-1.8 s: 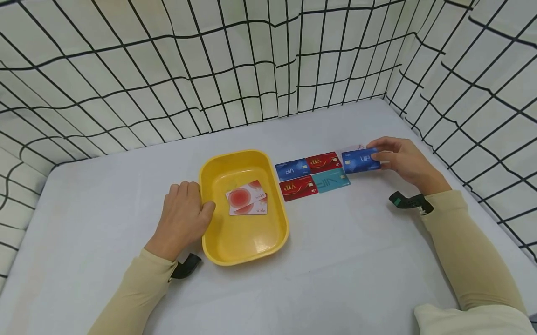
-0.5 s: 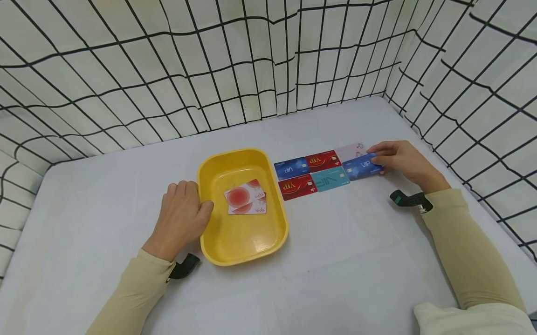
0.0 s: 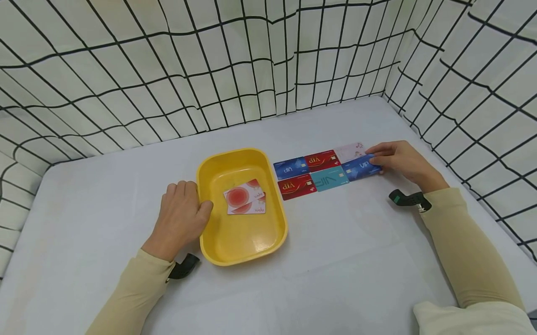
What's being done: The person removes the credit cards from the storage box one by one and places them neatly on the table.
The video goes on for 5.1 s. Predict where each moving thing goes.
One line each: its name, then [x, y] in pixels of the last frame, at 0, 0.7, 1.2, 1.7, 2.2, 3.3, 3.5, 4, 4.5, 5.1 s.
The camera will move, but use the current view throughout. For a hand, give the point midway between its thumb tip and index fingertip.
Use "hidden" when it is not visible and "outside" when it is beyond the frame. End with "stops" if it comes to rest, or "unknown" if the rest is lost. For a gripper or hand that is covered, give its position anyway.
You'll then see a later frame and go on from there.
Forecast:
blue VIP card: [362, 167] [361, 168] [350, 170] stops
right hand: [357, 156] [356, 153] [358, 152] [349, 149] [329, 152] [277, 160] [270, 161] [256, 164] [245, 170] [233, 176]

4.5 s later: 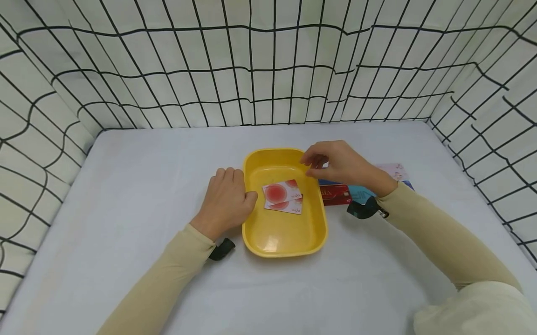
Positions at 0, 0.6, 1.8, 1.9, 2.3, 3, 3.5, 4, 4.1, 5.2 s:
right hand: [294, 169] [282, 173] [273, 183] [273, 184] [271, 188] [271, 192] stops

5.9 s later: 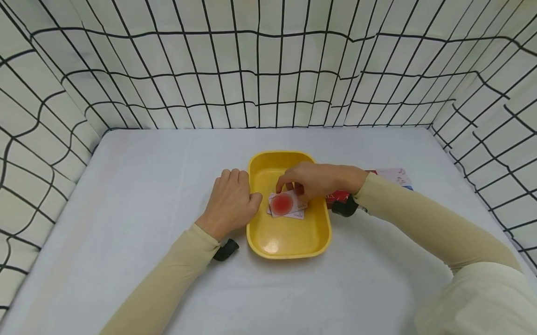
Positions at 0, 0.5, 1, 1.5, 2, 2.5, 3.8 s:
white card with red circles: [288, 203] [289, 206] [287, 205] [290, 204] [299, 198] [309, 196] [335, 196]
right hand: [277, 199] [279, 203] [281, 201] [286, 201] [297, 191] [307, 188] [331, 189]

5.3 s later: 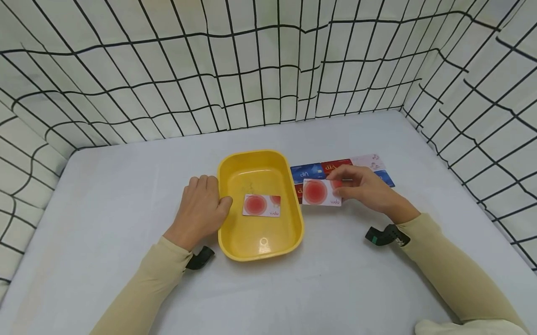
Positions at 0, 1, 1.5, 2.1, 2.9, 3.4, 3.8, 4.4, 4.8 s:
white card with red circles: [322, 193] [319, 205] [319, 208] stops
right hand: [318, 186] [315, 197] [315, 200] [316, 201] [315, 205] [316, 204] [316, 203] [318, 199] [318, 197]

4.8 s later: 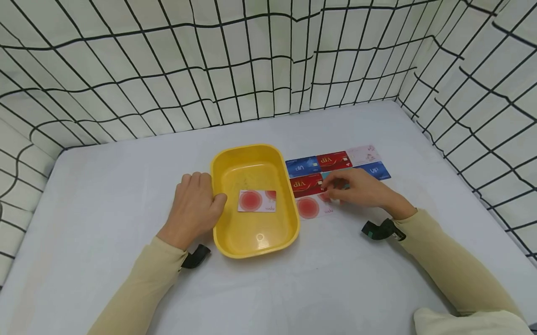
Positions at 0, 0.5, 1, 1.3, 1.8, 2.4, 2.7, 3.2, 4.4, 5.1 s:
right hand: [314, 192] [318, 185] [308, 175] [300, 171] [278, 171] [254, 179] [250, 181] [246, 182] [242, 195] [242, 200]

